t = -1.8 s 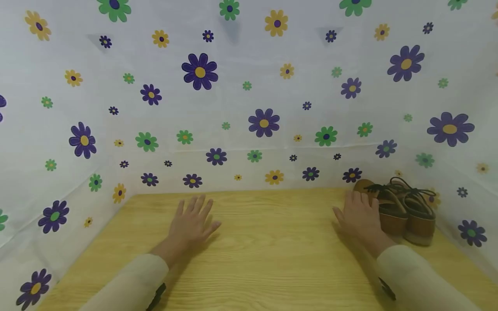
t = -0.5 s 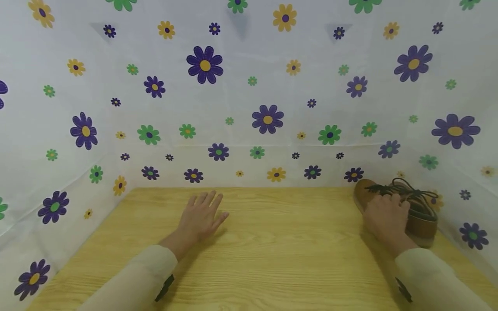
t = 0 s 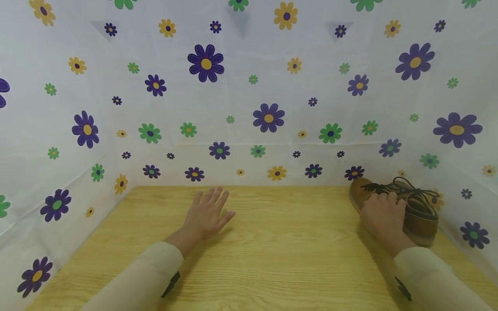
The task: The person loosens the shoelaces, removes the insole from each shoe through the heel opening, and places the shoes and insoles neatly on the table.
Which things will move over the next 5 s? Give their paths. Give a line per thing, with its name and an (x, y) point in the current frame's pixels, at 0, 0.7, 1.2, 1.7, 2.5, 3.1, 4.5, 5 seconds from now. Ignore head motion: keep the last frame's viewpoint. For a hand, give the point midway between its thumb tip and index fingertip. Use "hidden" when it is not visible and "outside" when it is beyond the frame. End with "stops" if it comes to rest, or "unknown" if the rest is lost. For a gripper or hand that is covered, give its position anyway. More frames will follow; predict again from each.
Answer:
brown lace-up shoe: (377, 202) (372, 201) (368, 201) (362, 202) (342, 202) (331, 203) (318, 205) (314, 206)
left hand: (224, 199) (229, 198) (232, 198) (235, 198) (243, 197) (247, 198) unknown
right hand: (356, 202) (350, 202) (347, 202) (344, 202) (331, 202) (326, 207) (314, 208) (312, 209)

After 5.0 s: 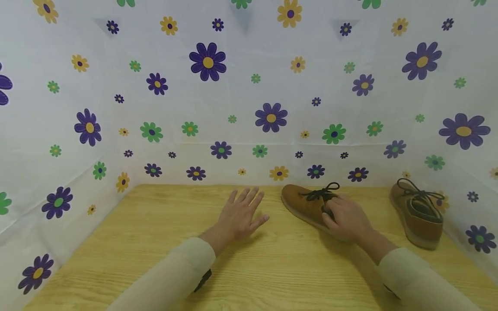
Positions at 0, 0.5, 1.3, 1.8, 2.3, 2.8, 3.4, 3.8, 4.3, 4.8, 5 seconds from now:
brown lace-up shoe: (316, 208) (312, 209) (307, 211) (307, 212) (306, 212) (301, 213) (296, 215) (293, 216) (295, 217) stops
right hand: (314, 211) (310, 211) (307, 212) (306, 213) (306, 213) (301, 215) (295, 216) (292, 217) (296, 215) (300, 191) (296, 191)

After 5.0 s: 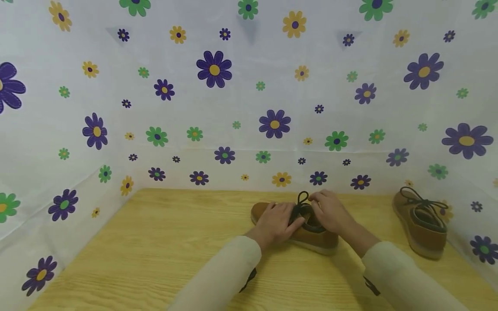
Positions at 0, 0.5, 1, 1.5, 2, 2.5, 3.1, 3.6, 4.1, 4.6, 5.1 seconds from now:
brown lace-up shoe: (297, 226) (294, 228) (283, 231) (273, 230) (269, 231) stops
left hand: (288, 207) (286, 210) (271, 214) (257, 216) (251, 217) stops
right hand: (299, 197) (293, 201) (282, 205) (273, 206) (269, 204) stops

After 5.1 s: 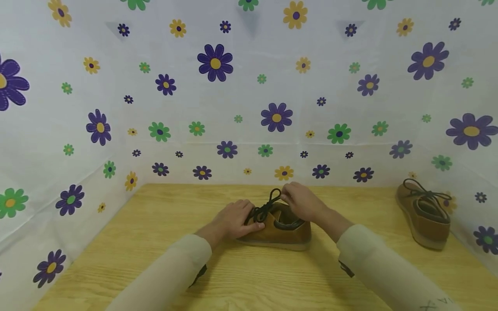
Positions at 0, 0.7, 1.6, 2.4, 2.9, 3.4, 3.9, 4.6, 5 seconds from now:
right hand: (273, 195) (273, 191) (275, 187) (275, 185) (276, 184) (280, 188) (283, 195) (286, 201) (286, 201)

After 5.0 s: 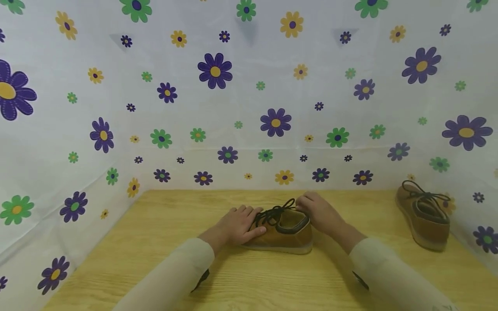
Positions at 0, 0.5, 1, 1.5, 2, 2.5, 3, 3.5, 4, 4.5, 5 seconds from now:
right hand: (286, 204) (287, 203) (292, 202) (294, 202) (294, 205) (298, 207) (297, 208) (296, 209) (300, 211) (300, 212) (303, 216)

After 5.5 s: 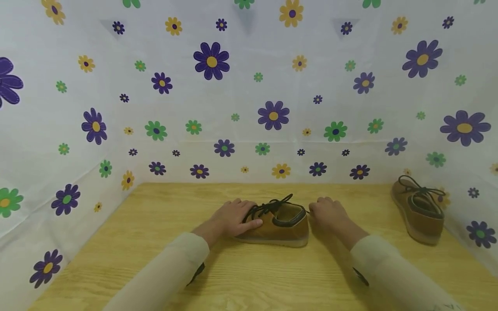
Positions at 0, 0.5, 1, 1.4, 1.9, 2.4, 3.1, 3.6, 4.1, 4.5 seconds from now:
right hand: (300, 211) (301, 211) (305, 210) (304, 214) (306, 214) (307, 216) (311, 216) (314, 215) stops

